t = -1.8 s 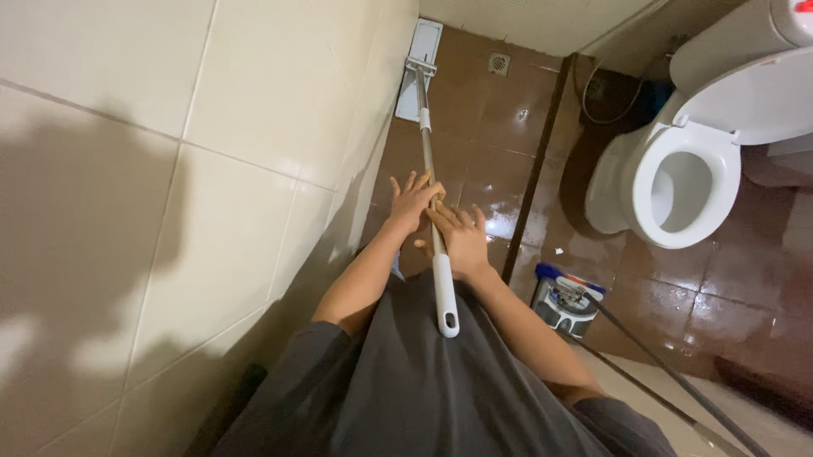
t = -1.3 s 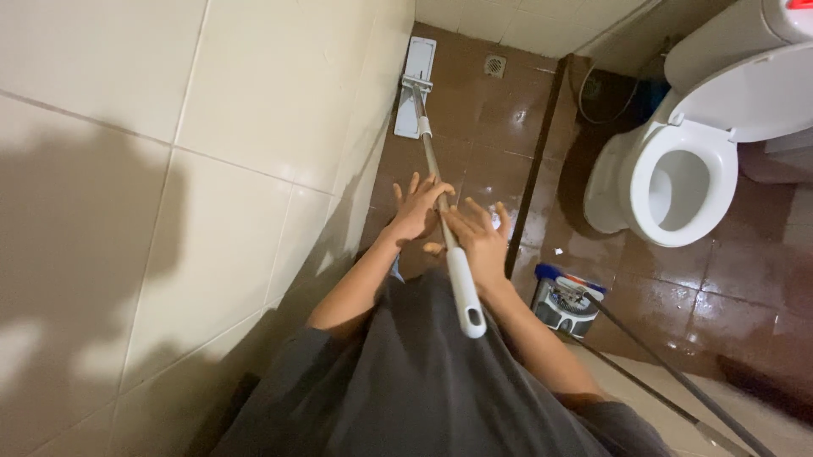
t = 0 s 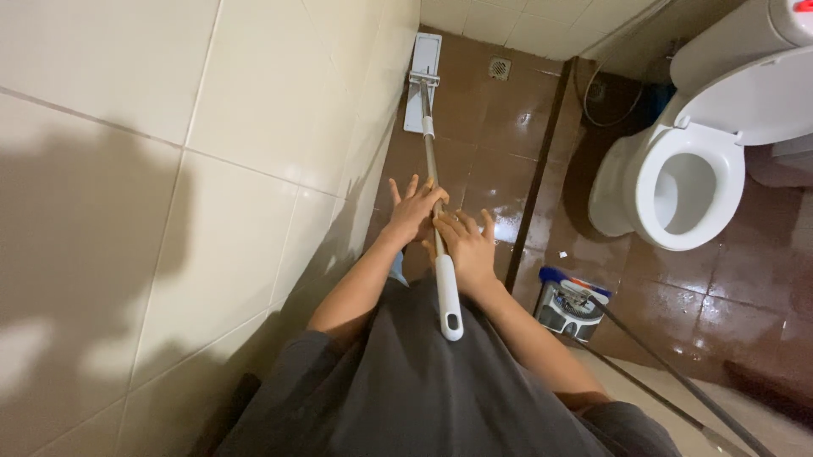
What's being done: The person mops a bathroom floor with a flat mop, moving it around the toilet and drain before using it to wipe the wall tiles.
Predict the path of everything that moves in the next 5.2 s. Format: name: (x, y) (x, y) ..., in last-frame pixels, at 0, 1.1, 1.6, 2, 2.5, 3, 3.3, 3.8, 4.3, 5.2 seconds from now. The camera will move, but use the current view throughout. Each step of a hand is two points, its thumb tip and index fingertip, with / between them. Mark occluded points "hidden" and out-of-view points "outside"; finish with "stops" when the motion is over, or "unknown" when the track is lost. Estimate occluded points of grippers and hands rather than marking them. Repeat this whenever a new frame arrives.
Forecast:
white flat mop with metal pole: (432, 168) (434, 180) (430, 175) (437, 167) (447, 174) (443, 173) (443, 169) (451, 169) (449, 183) (452, 168)
left hand: (441, 216)/(444, 200) (451, 230)/(448, 210) (447, 217)/(440, 207) (451, 213)/(447, 202) (462, 218)/(461, 210) (453, 218)/(454, 206) (452, 223)/(454, 201) (459, 217)/(462, 197) (455, 232)/(456, 213) (456, 208)/(459, 203)
right hand: (428, 243)/(437, 220) (428, 254)/(436, 231) (420, 259)/(430, 230) (425, 258)/(437, 224) (438, 264)/(457, 229) (435, 251)/(445, 222) (435, 247)/(445, 217) (437, 243)/(452, 216) (431, 252)/(447, 227) (434, 244)/(453, 215)

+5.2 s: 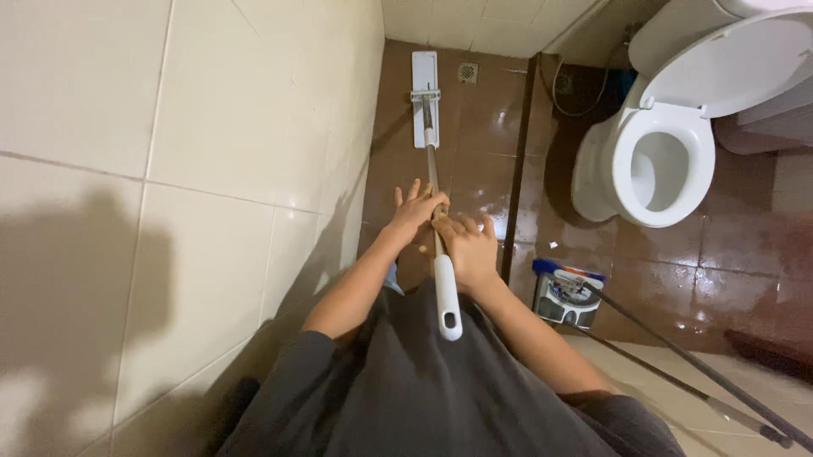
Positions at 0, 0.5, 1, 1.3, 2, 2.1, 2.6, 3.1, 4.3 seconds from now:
white flat mop with metal pole: (433, 175) (439, 187) (440, 178) (444, 176) (448, 184) (449, 182) (452, 171) (467, 187) (460, 194)
left hand: (442, 214)/(445, 209) (447, 233)/(448, 218) (444, 220)/(447, 212) (445, 212)/(451, 208) (455, 225)/(457, 216) (454, 224)/(456, 215) (451, 214)/(459, 203) (480, 226)/(481, 215) (469, 235)/(463, 223)
right hand: (423, 251)/(438, 220) (427, 261)/(441, 232) (427, 253)/(439, 225) (427, 253)/(443, 221) (436, 252)/(449, 227) (434, 246)/(446, 224) (430, 245)/(450, 216) (448, 257)/(471, 230) (442, 253)/(448, 241)

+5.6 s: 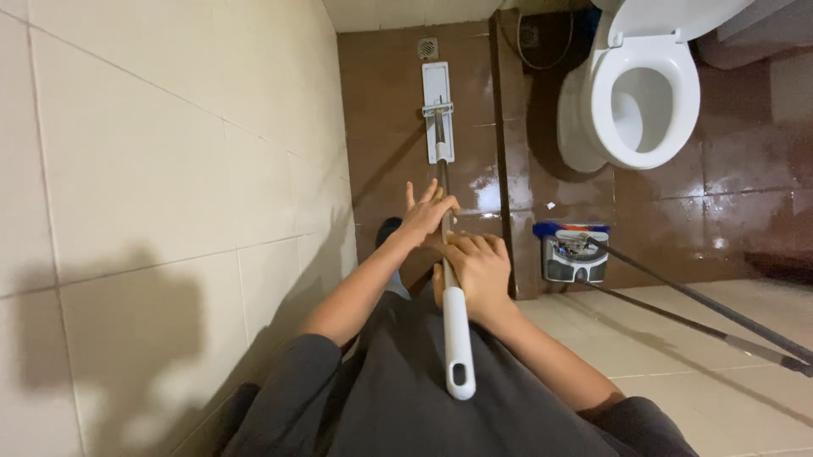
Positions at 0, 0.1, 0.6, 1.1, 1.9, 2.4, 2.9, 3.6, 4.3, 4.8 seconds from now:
white flat mop with metal pole: (443, 185) (444, 181) (443, 172) (449, 158) (452, 155) (451, 159) (460, 153) (465, 156) (465, 147) (474, 166)
left hand: (446, 220)/(454, 211) (440, 220)/(452, 210) (429, 216)/(448, 202) (433, 204)/(452, 185) (431, 202)/(451, 183) (438, 193)/(454, 183) (439, 195)/(461, 178) (455, 195)/(463, 185) (440, 187)/(463, 166) (462, 205)/(477, 185)
right hand: (438, 269)/(438, 245) (436, 268)/(438, 245) (433, 262)/(436, 240) (436, 245)/(444, 222) (444, 247)/(450, 215) (450, 235)/(458, 211) (457, 232)/(463, 208) (458, 243)/(464, 213) (446, 223)/(449, 202) (454, 242)/(470, 221)

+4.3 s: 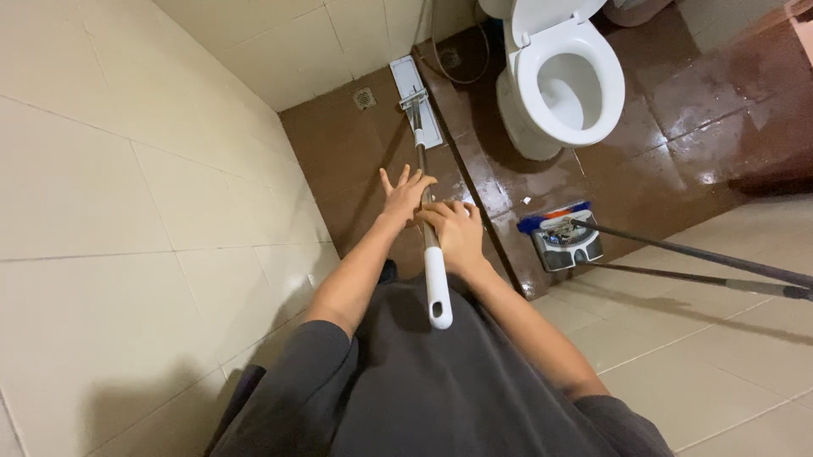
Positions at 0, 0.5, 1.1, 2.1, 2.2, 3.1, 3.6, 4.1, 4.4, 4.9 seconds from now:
white flat mop with metal pole: (423, 165) (433, 179) (433, 179) (433, 183) (434, 184) (432, 177) (436, 185) (437, 184) (435, 179) (431, 174)
left hand: (418, 207)/(433, 182) (440, 217)/(448, 195) (438, 215)/(444, 197) (440, 223)/(448, 204) (444, 222)/(449, 206) (433, 218)/(442, 198) (435, 232)/(449, 209) (442, 223)/(451, 208) (434, 227)/(447, 202) (430, 227)/(445, 198)
right hand: (422, 237)/(419, 218) (428, 251)/(437, 228) (436, 248)/(436, 227) (429, 261)/(437, 233) (429, 262)/(438, 234) (430, 254)/(433, 227) (428, 272)/(441, 235) (437, 260)/(443, 233) (437, 259)/(440, 230) (426, 256)/(435, 225)

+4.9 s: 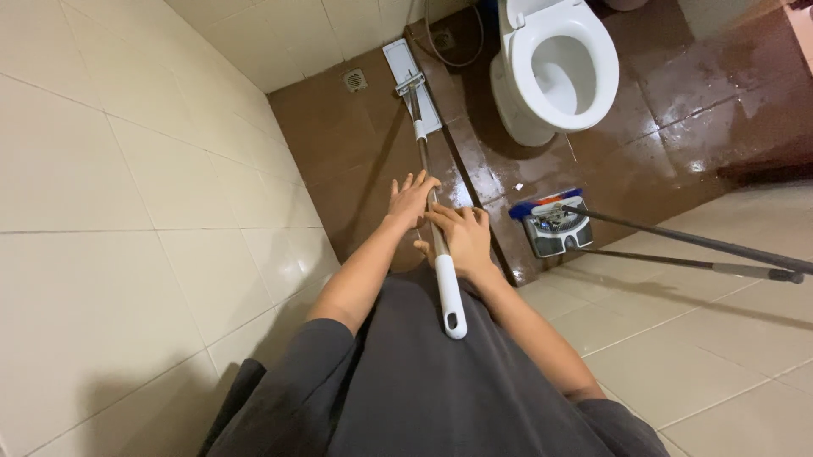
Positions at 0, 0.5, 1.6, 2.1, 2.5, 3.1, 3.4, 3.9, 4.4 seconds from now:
white flat mop with metal pole: (424, 161) (430, 175) (426, 167) (431, 183) (429, 178) (427, 170) (434, 178) (453, 197) (446, 189)
left hand: (424, 216)/(438, 186) (433, 209)/(447, 198) (430, 203)/(442, 189) (427, 221)/(448, 203) (427, 220)/(446, 200) (437, 209)/(441, 197) (442, 221)/(450, 202) (470, 231)/(465, 218) (459, 226)/(456, 216)
right hand: (417, 246)/(427, 215) (427, 249)/(439, 226) (428, 236)/(436, 212) (432, 243)/(444, 225) (434, 239)/(437, 225) (427, 245)/(434, 222) (431, 254)/(444, 225) (453, 266)/(458, 243) (440, 263)/(438, 246)

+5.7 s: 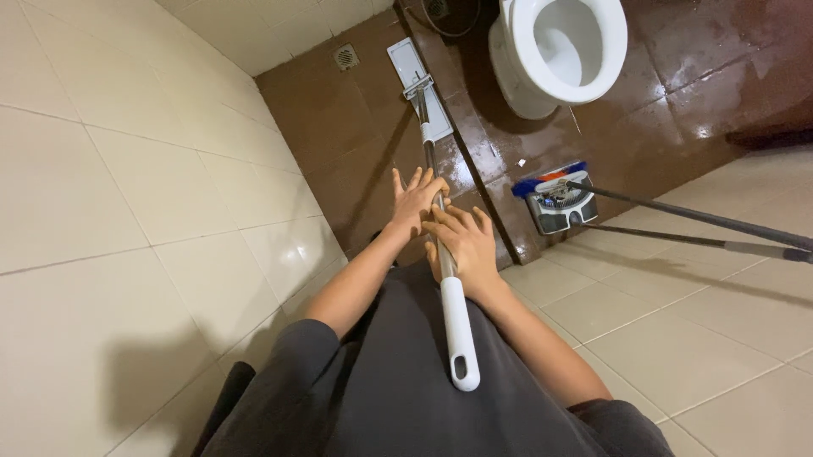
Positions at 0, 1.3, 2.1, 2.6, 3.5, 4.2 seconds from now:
left hand: (447, 198)/(443, 194) (443, 193)/(441, 187) (421, 198)/(442, 168) (420, 222)/(447, 177) (433, 206)/(458, 189) (445, 193)/(452, 182)
right hand: (431, 248)/(427, 226) (432, 239)/(430, 212) (430, 224)/(444, 195) (431, 227)/(442, 205) (436, 232)/(447, 214) (435, 221)/(452, 206)

